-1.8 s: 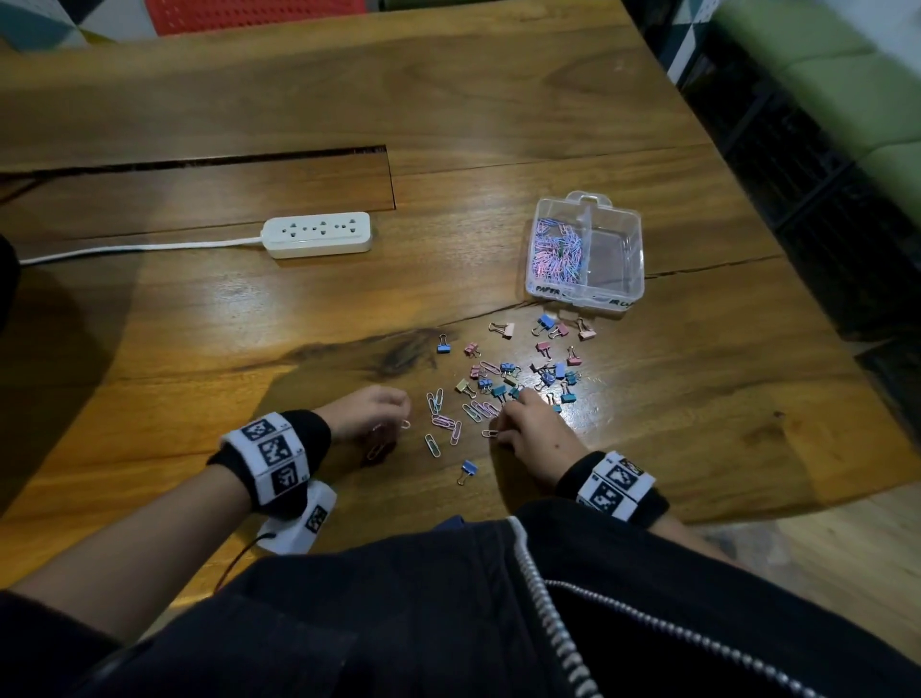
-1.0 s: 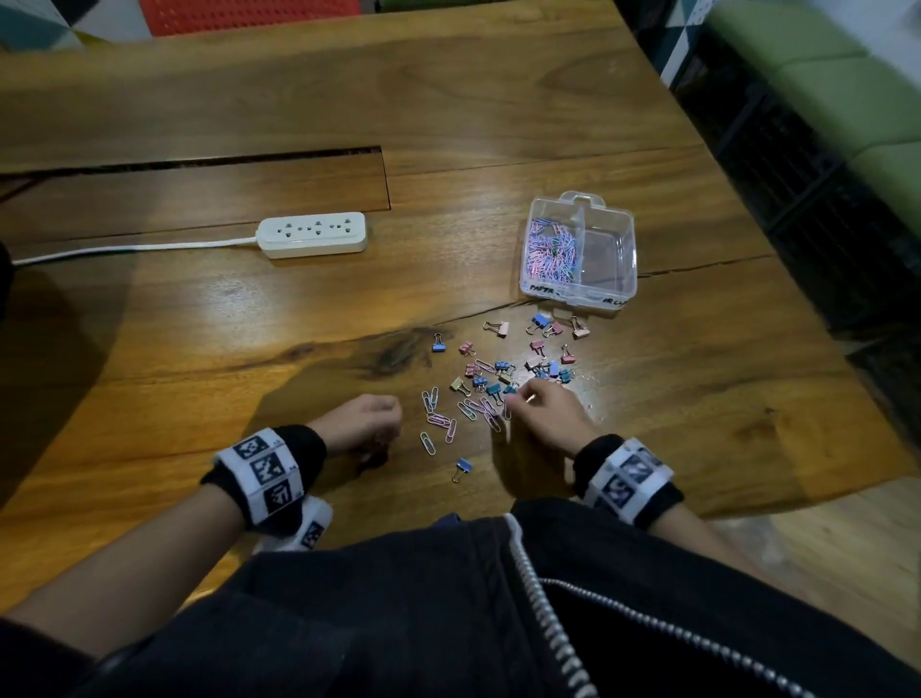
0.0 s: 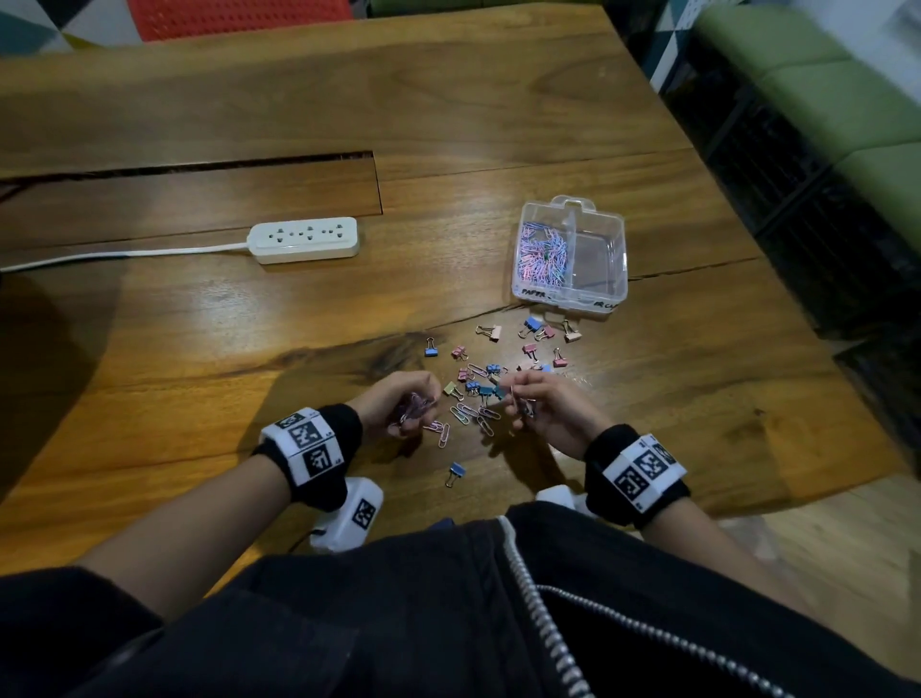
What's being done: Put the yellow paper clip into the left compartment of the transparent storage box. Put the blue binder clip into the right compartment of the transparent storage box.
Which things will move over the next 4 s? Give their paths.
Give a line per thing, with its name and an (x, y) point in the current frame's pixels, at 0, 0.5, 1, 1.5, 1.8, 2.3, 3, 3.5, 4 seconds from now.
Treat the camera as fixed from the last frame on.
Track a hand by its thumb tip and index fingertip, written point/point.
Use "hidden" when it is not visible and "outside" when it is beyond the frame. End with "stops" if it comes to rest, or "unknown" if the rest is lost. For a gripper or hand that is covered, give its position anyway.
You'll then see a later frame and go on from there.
bunch of striped paper clips: (413, 409) (428, 393) (442, 377) (507, 296) (539, 256) hidden hidden hidden hidden
bunch of striped paper clips: (525, 407) (521, 414) (516, 420) (580, 298) (556, 240) hidden hidden hidden hidden
bunch of striped paper clips: (437, 430) (437, 430) (437, 430) (437, 430) (437, 430) (437, 430) hidden hidden (425, 413)
left hand: (445, 396)/(438, 401) (461, 431)/(441, 425) (455, 366)/(461, 361) (568, 201)/(551, 224) (564, 219)/(551, 229) (435, 438)/(440, 371) (449, 419)/(455, 407) (445, 415)/(453, 411) (432, 389)/(428, 390)
right hand: (513, 385)/(501, 382) (481, 415)/(494, 416) (518, 423)/(519, 424) (576, 295)/(576, 304) (560, 242)/(553, 237) (529, 349)/(521, 343) (484, 420)/(481, 410) (477, 419)/(472, 404) (490, 396)/(489, 399)

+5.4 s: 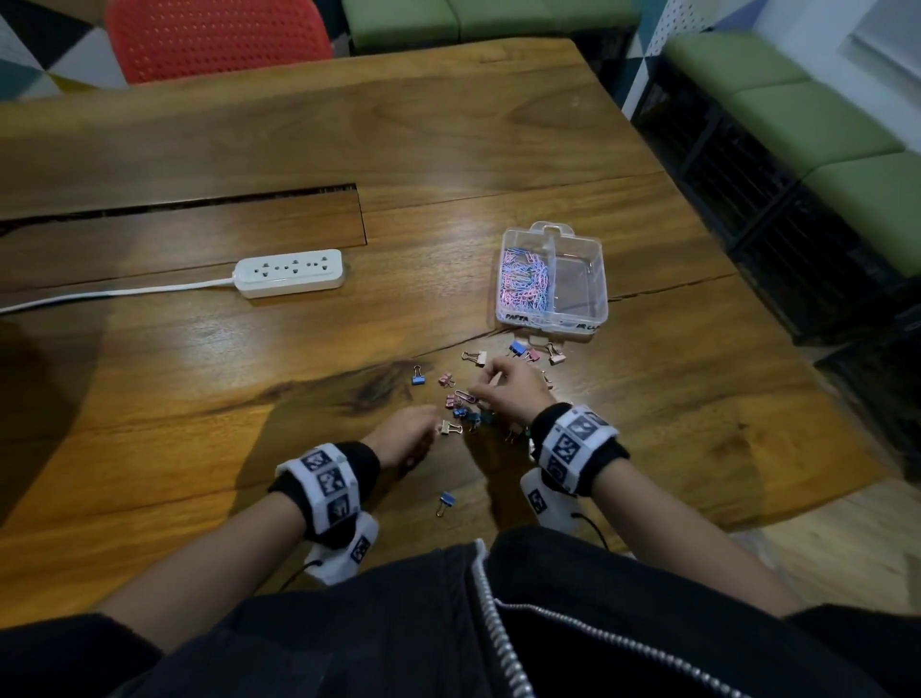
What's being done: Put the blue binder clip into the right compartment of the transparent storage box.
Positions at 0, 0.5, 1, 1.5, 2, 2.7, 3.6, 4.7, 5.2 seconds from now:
blue binder clip: (446, 501) (446, 501) (446, 501) (446, 501) (446, 501) (456, 483) (481, 415) hidden hidden
bunch of striped paper clips: hidden (434, 404) (525, 260) hidden hidden hidden hidden hidden hidden
left hand: (448, 427)/(438, 435) (448, 379)/(452, 391) (544, 236)/(542, 245) (451, 364)/(447, 332) (466, 446)/(461, 412) (461, 487)/(470, 469) (498, 422)/(500, 411) (493, 350)/(507, 336) (502, 368)/(508, 363)
right hand: (467, 383)/(480, 386) (480, 381)/(485, 384) (545, 306)/(546, 312) (558, 304)/(539, 289) (526, 446)/(515, 423) (498, 464)/(496, 438) (579, 322)/(583, 313) (530, 370)/(527, 333) (553, 389)/(547, 382)

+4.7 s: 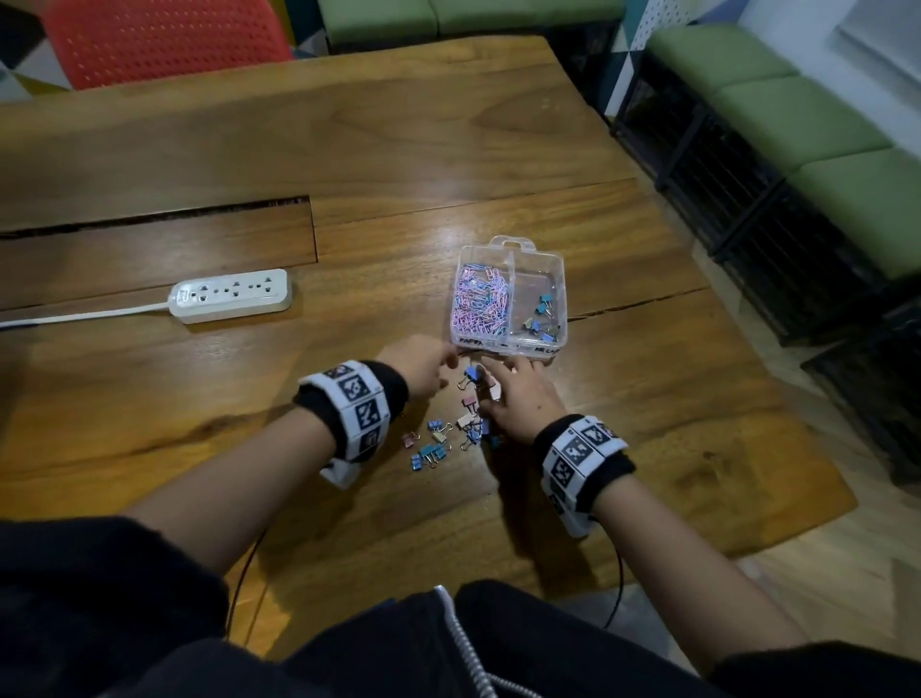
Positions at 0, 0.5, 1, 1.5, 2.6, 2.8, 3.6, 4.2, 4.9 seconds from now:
teal binder clips: (426, 455) (426, 455) (426, 455) (426, 455) (426, 455) (438, 467) (459, 459) stops
left hand: (442, 380)/(459, 362) (453, 398)/(461, 390) (458, 400)/(465, 396) (537, 299)/(542, 287) (423, 465)/(432, 429) (436, 479)/(439, 447) (440, 455)/(440, 441) (524, 333)/(528, 317) (437, 449)/(470, 430)
right hand: (484, 399)/(482, 358) (508, 419)/(502, 411) (540, 323)/(541, 315) (559, 322)/(561, 317) (482, 455)/(479, 429) (486, 461)/(490, 440) (521, 330)/(519, 313) (500, 438)/(498, 429) (537, 394)/(533, 389)

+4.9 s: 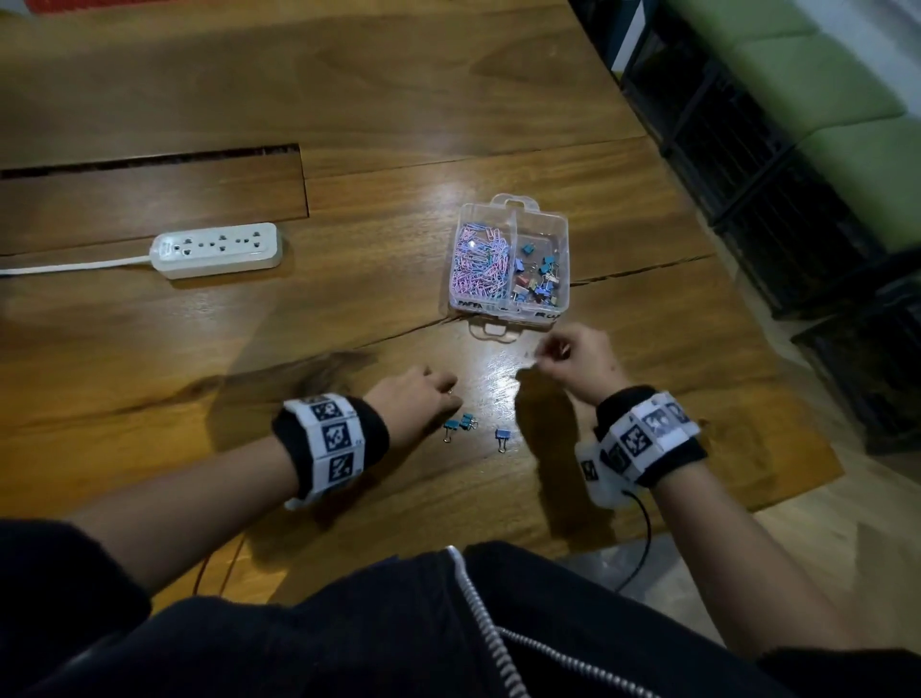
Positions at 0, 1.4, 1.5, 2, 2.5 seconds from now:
blue binder clip: (502, 436) (507, 444) (511, 442) (572, 378) hidden
left hand: (434, 412)/(468, 395) (469, 372)/(483, 366) (492, 347)/(505, 340) (546, 287)/(551, 282) (446, 426)/(459, 419)
right hand: (538, 359)/(533, 354) (498, 435)/(493, 415) (504, 435)/(500, 423) (550, 393)/(559, 387) (553, 282)/(545, 273)

